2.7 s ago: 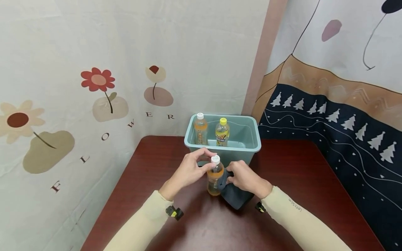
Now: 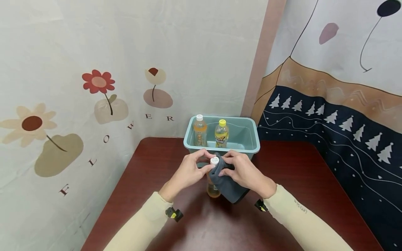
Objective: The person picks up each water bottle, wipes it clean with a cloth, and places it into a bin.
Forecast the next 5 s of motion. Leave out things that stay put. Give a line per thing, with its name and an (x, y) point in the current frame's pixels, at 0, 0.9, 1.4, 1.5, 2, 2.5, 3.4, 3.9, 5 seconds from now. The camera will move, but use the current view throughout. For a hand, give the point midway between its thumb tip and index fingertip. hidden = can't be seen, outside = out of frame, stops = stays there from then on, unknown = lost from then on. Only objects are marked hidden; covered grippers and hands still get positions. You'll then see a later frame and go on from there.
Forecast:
white-capped bottle of amber drink: (214, 180) (214, 180) (215, 180) (214, 180) (214, 180) (215, 180) (214, 180) (215, 179) (203, 133)
dark gray cloth: (229, 183) (231, 196) (231, 202) (231, 203) (233, 198) (234, 185) (232, 181) (241, 180) (250, 185)
left hand: (209, 164) (210, 164) (210, 164) (210, 165) (210, 165) (210, 165) (210, 164) (211, 159) (188, 105)
right hand: (213, 168) (218, 182) (217, 188) (218, 188) (218, 182) (217, 169) (217, 165) (227, 165) (236, 169)

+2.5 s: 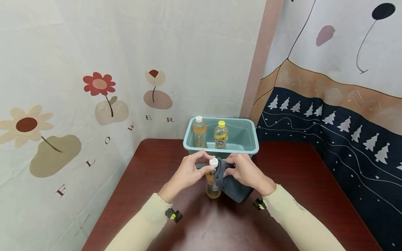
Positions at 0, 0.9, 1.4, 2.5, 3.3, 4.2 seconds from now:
white-capped bottle of amber drink: (214, 181) (213, 180) (214, 179) (202, 134) (208, 137) (207, 143)
dark gray cloth: (232, 185) (231, 181) (239, 180) (248, 185) (253, 188) (256, 191)
left hand: (209, 165) (209, 164) (210, 159) (187, 107) (202, 124) (202, 132)
right hand: (216, 169) (215, 165) (225, 166) (235, 169) (239, 173) (243, 176)

